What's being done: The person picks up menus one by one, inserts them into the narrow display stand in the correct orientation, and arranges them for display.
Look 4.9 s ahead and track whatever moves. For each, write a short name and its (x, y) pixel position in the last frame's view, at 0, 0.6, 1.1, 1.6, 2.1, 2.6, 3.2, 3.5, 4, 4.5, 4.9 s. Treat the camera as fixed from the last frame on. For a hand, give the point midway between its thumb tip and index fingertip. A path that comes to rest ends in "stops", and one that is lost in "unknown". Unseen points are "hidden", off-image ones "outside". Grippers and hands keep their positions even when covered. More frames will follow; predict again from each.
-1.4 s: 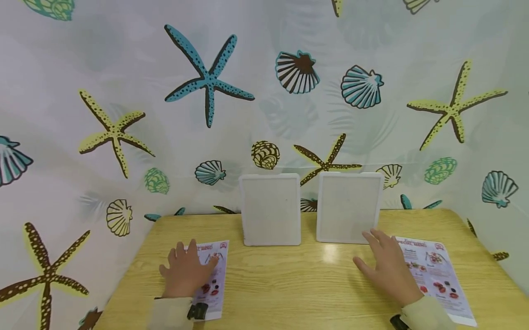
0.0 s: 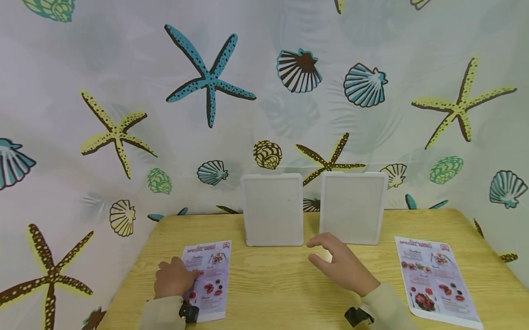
printed special menu sheet: (203, 280) (205, 280) (209, 280) (213, 283) (219, 285) (229, 284) (236, 280) (239, 279) (240, 277) (241, 261) (242, 257)
left hand: (185, 260) (186, 260) (189, 258) (191, 258) (193, 256) (203, 253) (207, 249) (210, 247) (213, 246) (219, 244) (218, 244)
right hand: (289, 241) (288, 242) (253, 255) (234, 268) (235, 269) (244, 255) (250, 250) (247, 252) (250, 252) (252, 241) (253, 240)

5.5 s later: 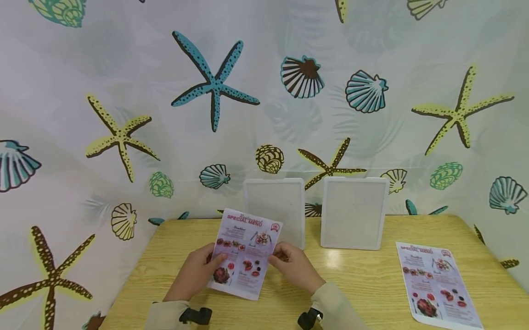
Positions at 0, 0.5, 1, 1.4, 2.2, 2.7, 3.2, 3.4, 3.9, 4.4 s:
printed special menu sheet: (245, 254) (247, 252) (248, 253) (254, 253) (262, 250) (264, 242) (263, 244) (265, 247) (269, 242) (275, 235)
left hand: (218, 243) (220, 242) (216, 237) (222, 240) (229, 234) (230, 239) (229, 238) (230, 234) (236, 233) (241, 227)
right hand: (255, 247) (256, 248) (258, 245) (261, 238) (268, 231) (270, 230) (269, 231) (270, 230) (274, 227) (279, 222)

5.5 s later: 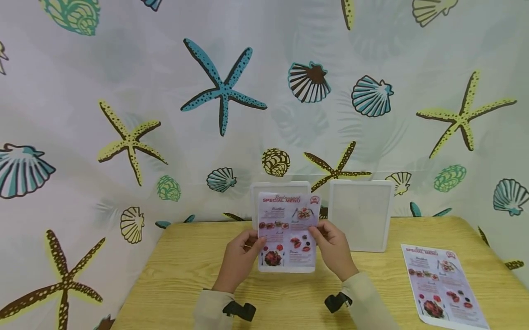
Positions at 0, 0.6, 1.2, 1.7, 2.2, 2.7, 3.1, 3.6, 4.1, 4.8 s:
printed special menu sheet: (288, 233) (287, 240) (286, 251) (287, 256) (287, 258) (283, 242) (285, 238) (289, 232) (290, 236) (301, 232)
left hand: (253, 230) (254, 233) (254, 233) (251, 229) (251, 230) (248, 229) (250, 230) (254, 241) (255, 241) (258, 234)
right hand: (290, 222) (289, 223) (288, 224) (286, 227) (287, 225) (283, 229) (286, 228) (291, 220) (291, 223) (302, 216)

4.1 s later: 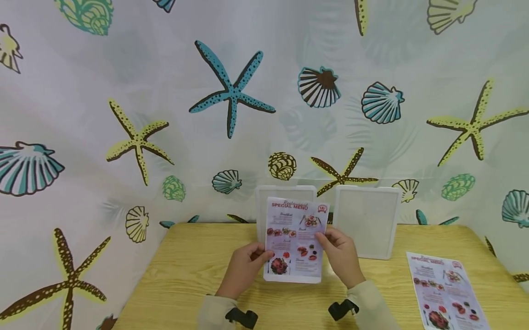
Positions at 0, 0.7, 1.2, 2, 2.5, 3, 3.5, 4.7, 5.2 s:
printed special menu sheet: (295, 240) (306, 236) (329, 215) (348, 161) (344, 155) (338, 156) (335, 155) (328, 155) (327, 158)
left hand: (259, 244) (263, 238) (252, 226) (257, 201) (257, 193) stops
right hand: (296, 227) (308, 220) (327, 203) (345, 159) (341, 152) (335, 152) (333, 151) (325, 153) (324, 153)

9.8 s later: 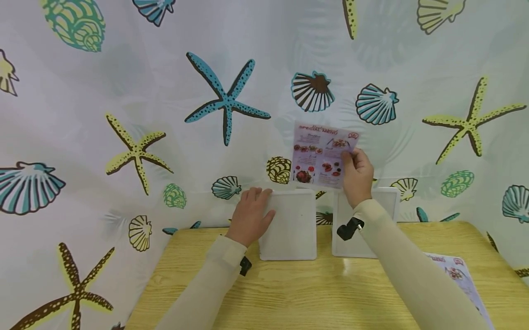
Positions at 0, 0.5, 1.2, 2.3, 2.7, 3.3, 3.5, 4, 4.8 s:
printed special menu sheet: (324, 156) (319, 161) (321, 158) (319, 156) (313, 161) (315, 160) (323, 155) (324, 157) (322, 159)
left hand: (259, 197) (259, 197) (260, 195) (271, 182) (268, 184) (269, 185) (270, 190) stops
right hand: (320, 152) (318, 154) (319, 152) (308, 160) (308, 162) (308, 166) (314, 162) stops

